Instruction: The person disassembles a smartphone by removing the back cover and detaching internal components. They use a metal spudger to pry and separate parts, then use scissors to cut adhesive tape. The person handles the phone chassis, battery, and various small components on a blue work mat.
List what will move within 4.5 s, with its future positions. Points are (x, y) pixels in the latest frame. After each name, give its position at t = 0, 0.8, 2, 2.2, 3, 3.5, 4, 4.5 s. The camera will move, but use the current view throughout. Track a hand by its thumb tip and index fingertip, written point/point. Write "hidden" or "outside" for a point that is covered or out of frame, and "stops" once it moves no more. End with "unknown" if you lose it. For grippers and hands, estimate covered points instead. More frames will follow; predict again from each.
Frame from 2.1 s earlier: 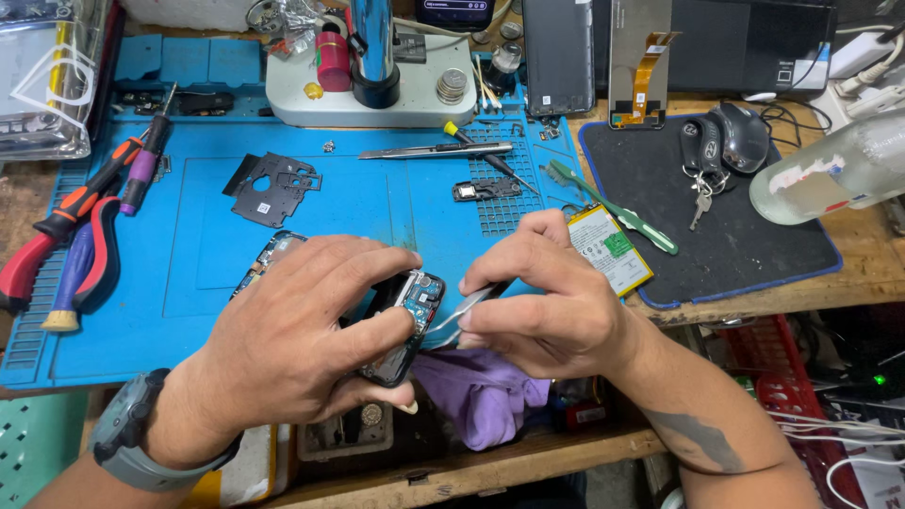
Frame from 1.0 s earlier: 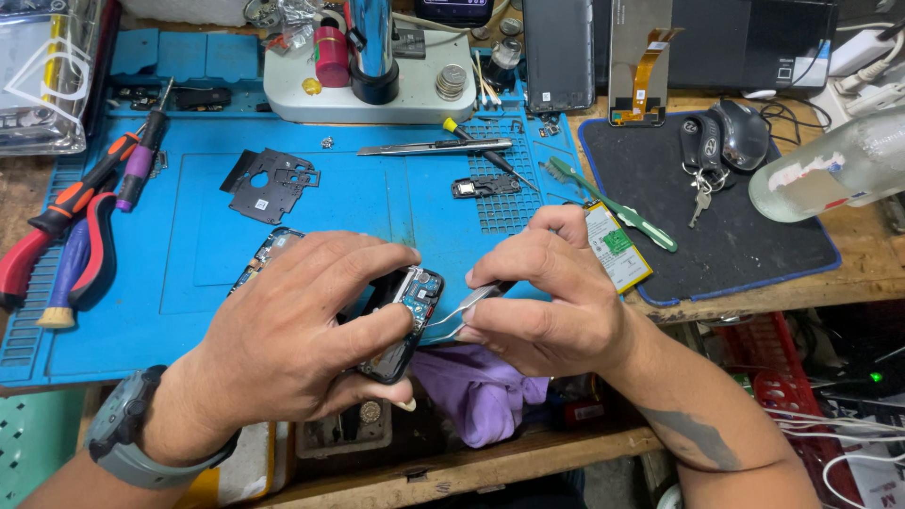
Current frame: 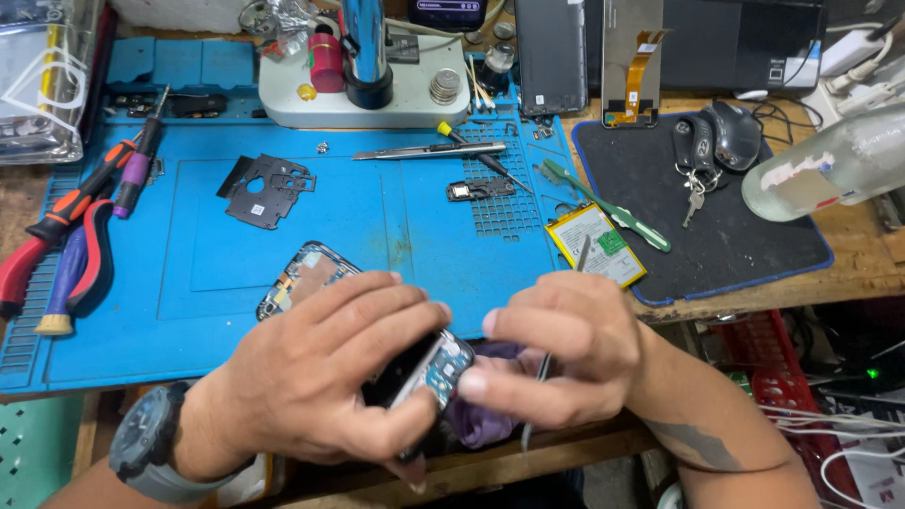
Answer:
opened smartphone chassis: (385, 346) (434, 275) (411, 277) (412, 274) (398, 274) (402, 276) (395, 281) (389, 282)
curved metal tweezers: (552, 346) (579, 335) (540, 336) (537, 330) (548, 309) (616, 319) (531, 336) (543, 326)
left hand: (426, 457)/(425, 393) (396, 389)/(306, 250) (346, 268)/(374, 245) (346, 259)/(360, 234) (377, 333)/(350, 234) (395, 331)/(379, 212) (393, 324)/(384, 230) (432, 349)/(464, 284)
right hand: (480, 349)/(474, 373) (510, 335)/(512, 329) (445, 360)/(462, 317) (439, 356)/(459, 315) (451, 346)/(474, 293) (540, 263)/(553, 233) (476, 341)/(460, 285) (494, 309)/(498, 275)

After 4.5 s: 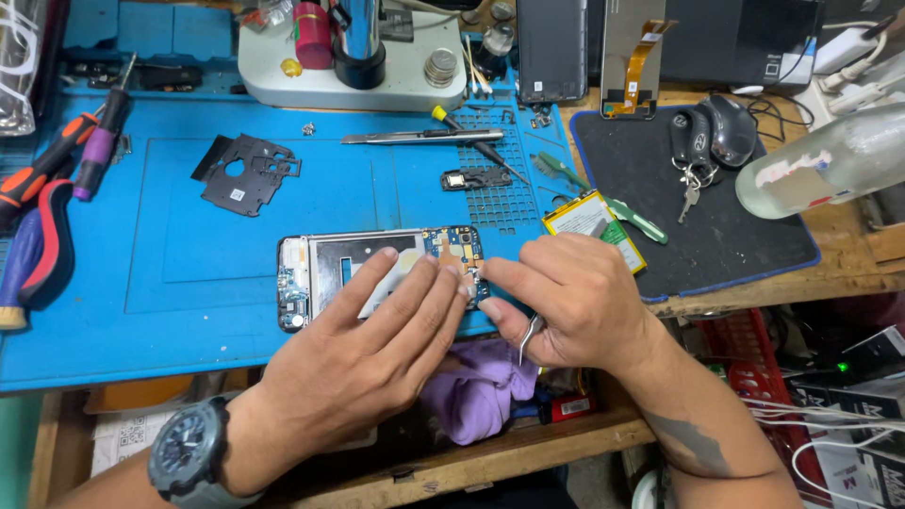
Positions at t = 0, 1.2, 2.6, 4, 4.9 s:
curved metal tweezers: (537, 322) (530, 319) (543, 332) (518, 297) (513, 312)
left hand: (423, 345)/(457, 278) (420, 349)/(452, 281) (420, 344)/(442, 291) (432, 342)/(430, 322) (422, 341)/(430, 313)
right hand: (487, 304)/(492, 269) (478, 303)/(475, 263) (481, 347)/(508, 262) (515, 317)/(503, 297) (493, 321)/(520, 306)

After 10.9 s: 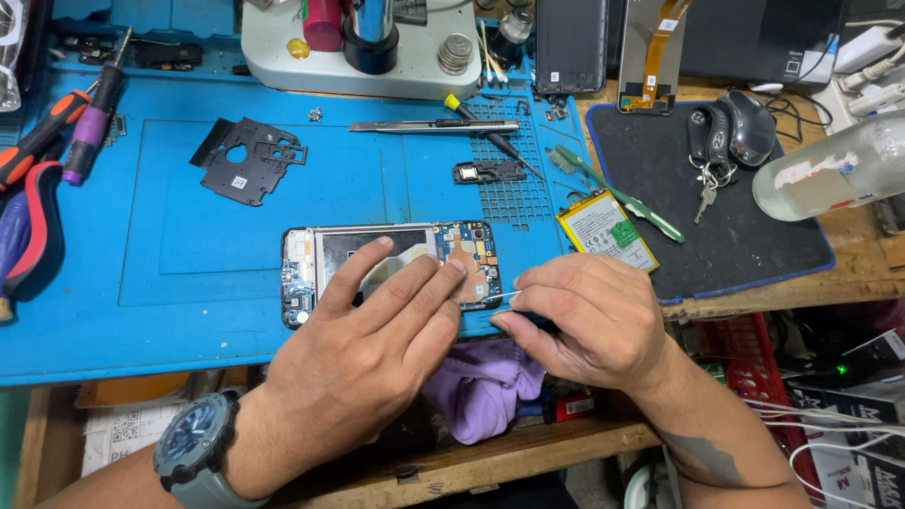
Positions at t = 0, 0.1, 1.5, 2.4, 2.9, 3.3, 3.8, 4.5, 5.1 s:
curved metal tweezers: (515, 297) (514, 298) (654, 478) (566, 377) (527, 331) (505, 311) (501, 310) (499, 310) (488, 312)
left hand: (431, 340)/(457, 289) (431, 340)/(459, 284) (437, 349)/(455, 289) (384, 333)/(360, 239) (386, 322)/(379, 234) (385, 327)/(385, 240) (390, 328)/(385, 241) stops
right hand: (495, 313)/(518, 298) (495, 313)/(518, 298) outside/(492, 506) outside (523, 346)/(538, 330) (498, 322)/(512, 313) (493, 326)/(503, 312) (491, 325)/(500, 312) (485, 324)/(489, 313)

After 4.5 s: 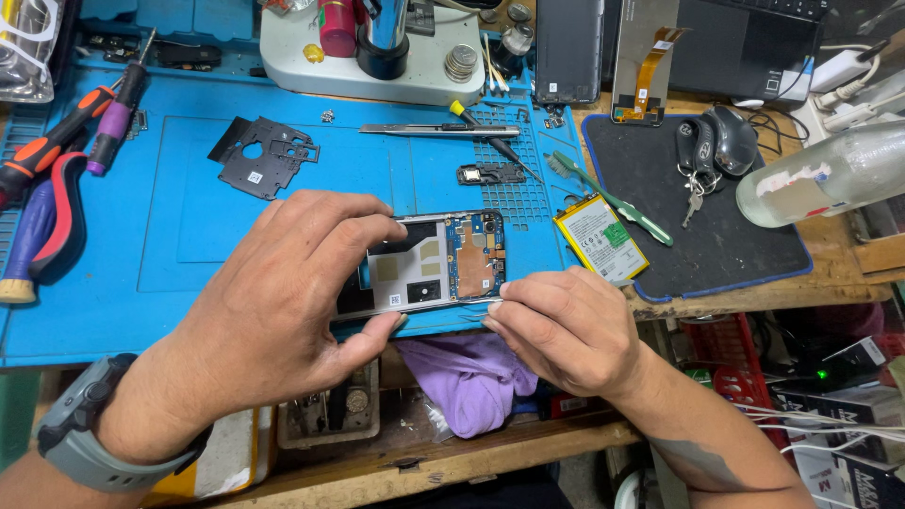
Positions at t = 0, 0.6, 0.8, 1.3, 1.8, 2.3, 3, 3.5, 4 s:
curved metal tweezers: (498, 304) (487, 306) (483, 306) (467, 306) (439, 313) (414, 316) (525, 288) (436, 311) (477, 305)
left hand: (397, 318)/(395, 230) (399, 316)/(396, 228) (396, 317)/(397, 228) (364, 312)/(388, 221) (368, 281)/(370, 193) (366, 279)/(368, 192) (368, 281)/(369, 190) (380, 291)/(371, 197) (402, 322)/(373, 202)
right hand: (490, 320)/(500, 305) (484, 318)/(489, 306) (480, 318)/(485, 306) (462, 319)/(468, 306) (452, 337)/(438, 312) (428, 341)/(412, 315) (412, 351)/(386, 320) (447, 346)/(436, 310) (476, 328)/(483, 304)

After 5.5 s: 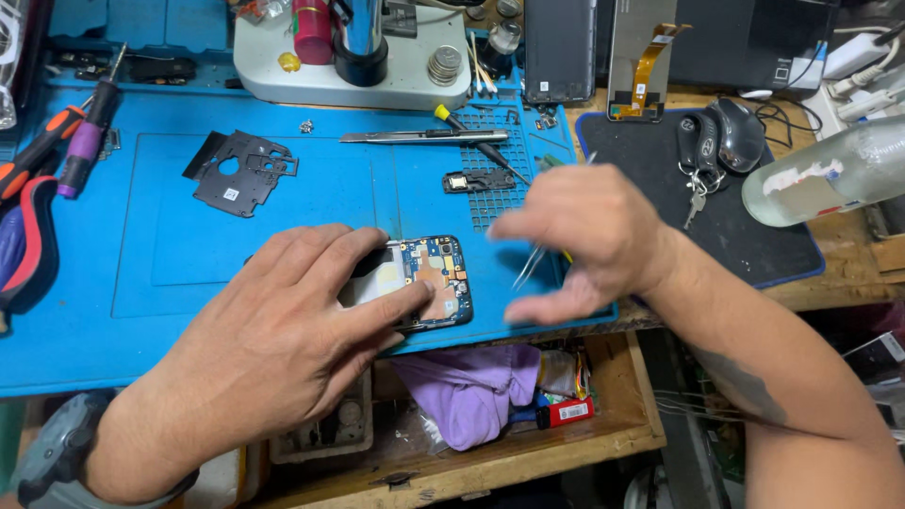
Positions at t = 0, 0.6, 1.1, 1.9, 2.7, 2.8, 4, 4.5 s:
opened smartphone chassis: (368, 288) (368, 288) (370, 288) (369, 295) (383, 311) (382, 311) (377, 325) (375, 327)
curved metal tweezers: (537, 254) (515, 293) (546, 271) (543, 187) (501, 261) (493, 265) (494, 271) (485, 274)
left hand: (376, 346)/(423, 281) (378, 352)/(425, 285) (380, 349)/(427, 281) (375, 350)/(442, 303) (398, 342)/(445, 297) (400, 346)/(446, 300) (421, 351)/(450, 311) (422, 352)/(449, 309)
right hand: (507, 314)/(501, 234) (499, 351)/(467, 275) (532, 344)/(507, 230) (533, 186)/(558, 173) (506, 270)/(516, 256) (493, 285)/(503, 264) (487, 289)/(498, 272) (477, 287)/(488, 275)

